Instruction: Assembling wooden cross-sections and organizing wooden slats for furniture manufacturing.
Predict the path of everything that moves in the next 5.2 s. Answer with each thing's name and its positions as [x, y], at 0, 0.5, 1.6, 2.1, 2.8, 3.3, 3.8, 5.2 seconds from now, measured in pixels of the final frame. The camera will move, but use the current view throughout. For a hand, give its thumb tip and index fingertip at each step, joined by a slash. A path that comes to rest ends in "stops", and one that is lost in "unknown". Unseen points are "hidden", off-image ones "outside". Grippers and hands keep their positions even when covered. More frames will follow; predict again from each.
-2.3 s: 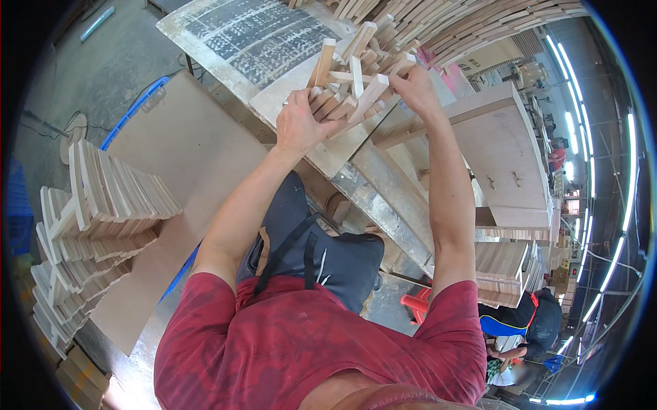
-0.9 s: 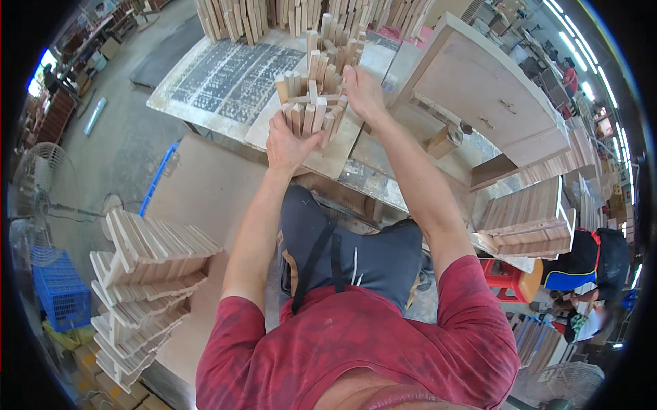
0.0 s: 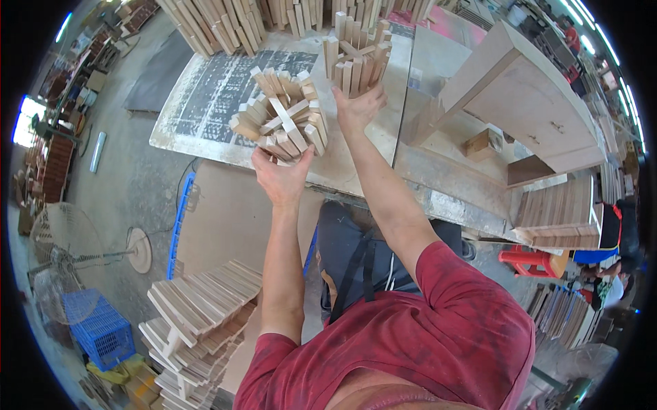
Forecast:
stack of nested wooden cross frames: [279, 115] [287, 113] [244, 93] [310, 43] [314, 41] [315, 64] [311, 67] [284, 78]
stack of nested wooden cross frames: [357, 55] [358, 57] [361, 68] [350, 118] [341, 119] [342, 120] [341, 117] [340, 115]
left hand: [311, 146]/[270, 144] [312, 146]/[271, 142] [271, 130]/[225, 121] [305, 86]/[277, 52] [330, 82]/[278, 58] [331, 111]/[292, 83] [322, 108]/[298, 86] [299, 128]/[277, 90]
right hand: [334, 91]/[379, 83] [333, 90]/[365, 92] [355, 101]/[389, 86] [345, 142]/[370, 111] [343, 134]/[365, 115] [343, 140]/[365, 113] [339, 143]/[364, 110] [335, 151]/[359, 118]

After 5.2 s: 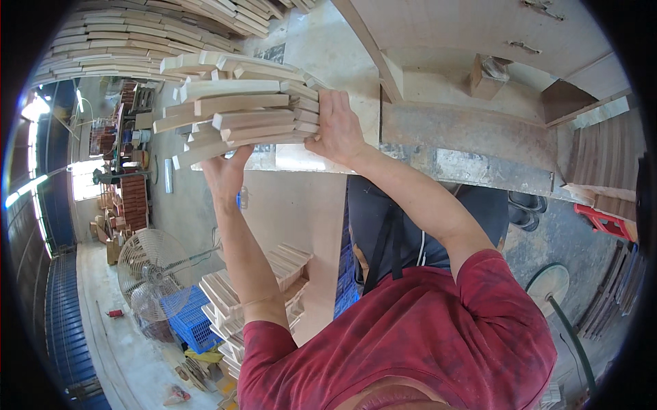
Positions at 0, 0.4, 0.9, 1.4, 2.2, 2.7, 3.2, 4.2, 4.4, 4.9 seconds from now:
stack of nested wooden cross frames: [296, 107] [297, 108] [286, 107] [289, 107] [288, 108] [283, 108] [291, 118] [287, 121] [284, 117] [300, 110]
left hand: [253, 142]/[226, 119] [252, 147]/[228, 120] [249, 141]/[234, 120] [256, 137]/[233, 118] [253, 143]/[230, 118] [243, 147]/[236, 131] [246, 139]/[235, 117] [252, 135]/[234, 102] [249, 141]/[238, 112] [232, 146]/[222, 124]
right hand: [314, 138]/[323, 98] [315, 139]/[322, 100] [301, 138]/[305, 74] [301, 135]/[307, 76] [299, 134]/[291, 67] [291, 144]/[295, 78] [291, 150]/[292, 112] [278, 140]/[289, 94] [275, 141]/[287, 96] [300, 137]/[313, 73]

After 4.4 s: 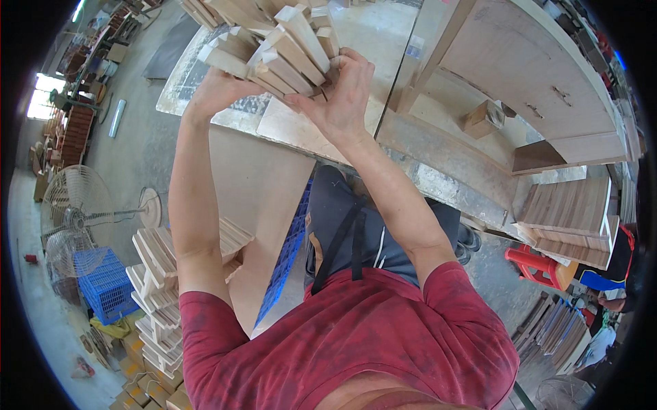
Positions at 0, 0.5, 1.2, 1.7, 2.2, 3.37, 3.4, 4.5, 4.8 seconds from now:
stack of nested wooden cross frames: [267, 47] [260, 42] [223, 58] [222, 58] [234, 56] [239, 55] [240, 54] [255, 49] [252, 45]
stack of nested wooden cross frames: [312, 78] [315, 82] [282, 86] [282, 85] [288, 82] [292, 81] [293, 81] [303, 85] [301, 88]
left hand: [264, 86]/[264, 55] [226, 91]/[225, 65] [185, 84]/[190, 59] [181, 88]/[186, 62] [184, 74]/[190, 49] [204, 65]/[207, 39] [202, 63]/[205, 37] unknown
right hand: [291, 97]/[334, 60] [311, 105]/[354, 54] [292, 114]/[322, 70] [297, 113]/[324, 77] [289, 108]/[327, 52] [293, 106]/[330, 31] [293, 105]/[329, 27] [293, 113]/[343, 47] [286, 123]/[337, 63]

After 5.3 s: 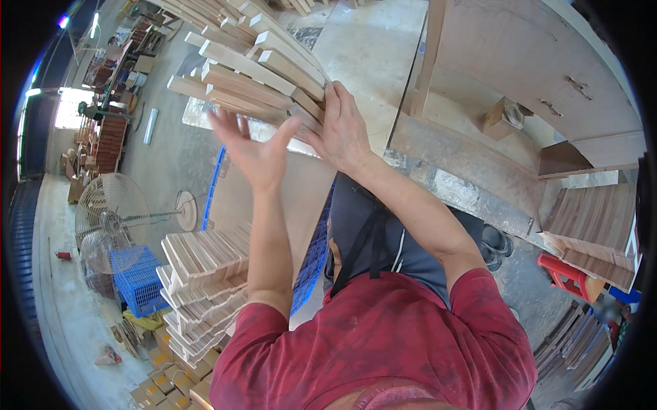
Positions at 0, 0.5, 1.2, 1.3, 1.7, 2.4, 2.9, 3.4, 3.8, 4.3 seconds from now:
stack of nested wooden cross frames: [241, 67] [244, 70] [242, 71] [239, 75] [239, 67] [251, 74] [252, 81] [257, 83] [267, 83] [265, 83]
stack of nested wooden cross frames: [302, 100] [303, 97] [294, 101] [293, 103] [290, 89] [306, 113] [308, 117] [306, 117] [312, 116] [310, 121]
left hand: [295, 116]/[214, 108] [292, 93]/[210, 98] [269, 103]/[212, 98] [262, 100]/[216, 100] [266, 101]/[216, 99] [291, 93]/[220, 89] [291, 96]/[224, 89] [295, 101]/[222, 99] [296, 94]/[223, 91] [291, 94]/[220, 93]
right hand: [301, 134]/[331, 84] [308, 133]/[329, 86] [291, 134]/[313, 95] [293, 138]/[314, 92] [283, 120]/[304, 63] [309, 118]/[319, 61] [315, 134]/[326, 100] [313, 132]/[322, 106] [315, 129]/[325, 103] [332, 109]/[345, 70]

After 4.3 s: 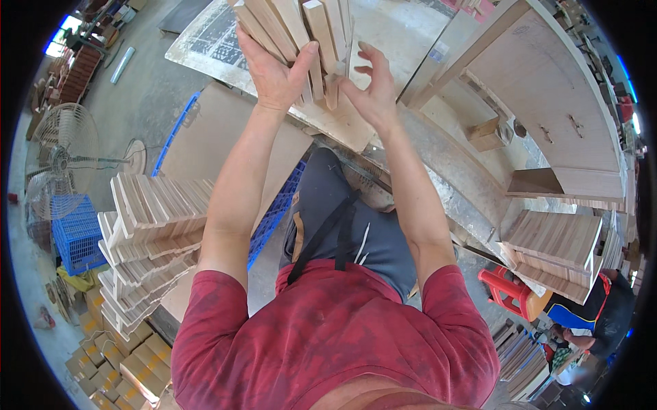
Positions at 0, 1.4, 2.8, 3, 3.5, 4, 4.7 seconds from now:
stack of nested wooden cross frames: [293, 26] [286, 19] [315, 13] outside outside [417, 48] [417, 48]
stack of nested wooden cross frames: [322, 78] [302, 78] [327, 65] [350, 41] [378, 23] [389, 41] [389, 41]
left hand: [313, 46]/[241, 20] [268, 46]/[231, 19] [340, 93]/[299, 51] [363, 69]/[316, 27] [394, 49]/[341, 12] [365, 45]/[311, 24] outside/[515, 385]
right hand: [343, 76]/[367, 45] [309, 45]/[346, 1] [356, 61]/[366, 45] [387, 34]/[384, 25] [427, 26]/[408, 20] [422, 220]/[429, 202] [586, 254]/[594, 240]

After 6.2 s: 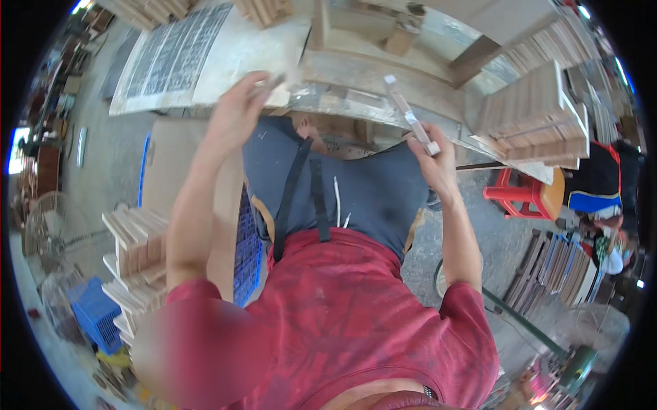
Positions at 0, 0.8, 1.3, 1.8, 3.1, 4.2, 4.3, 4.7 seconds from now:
H-shaped wooden piece: [279, 76] [358, 122] [353, 112] [369, 86] [377, 76] [390, 72] stops
H-shaped wooden piece: [411, 115] [368, 121] [351, 109] [364, 85] [377, 78] [390, 73] stops
left hand: [261, 92]/[264, 76] [347, 129]/[352, 127] [344, 121]/[349, 125] [356, 92]/[359, 98] [364, 98]/[361, 92] [377, 93]/[375, 85] [379, 94]/[376, 85] [382, 86]/[378, 83]
right hand: [407, 139]/[412, 129] [376, 143]/[380, 127] [363, 131]/[368, 122] [373, 104]/[378, 99] [381, 93]/[383, 97] [393, 86]/[393, 91] stops

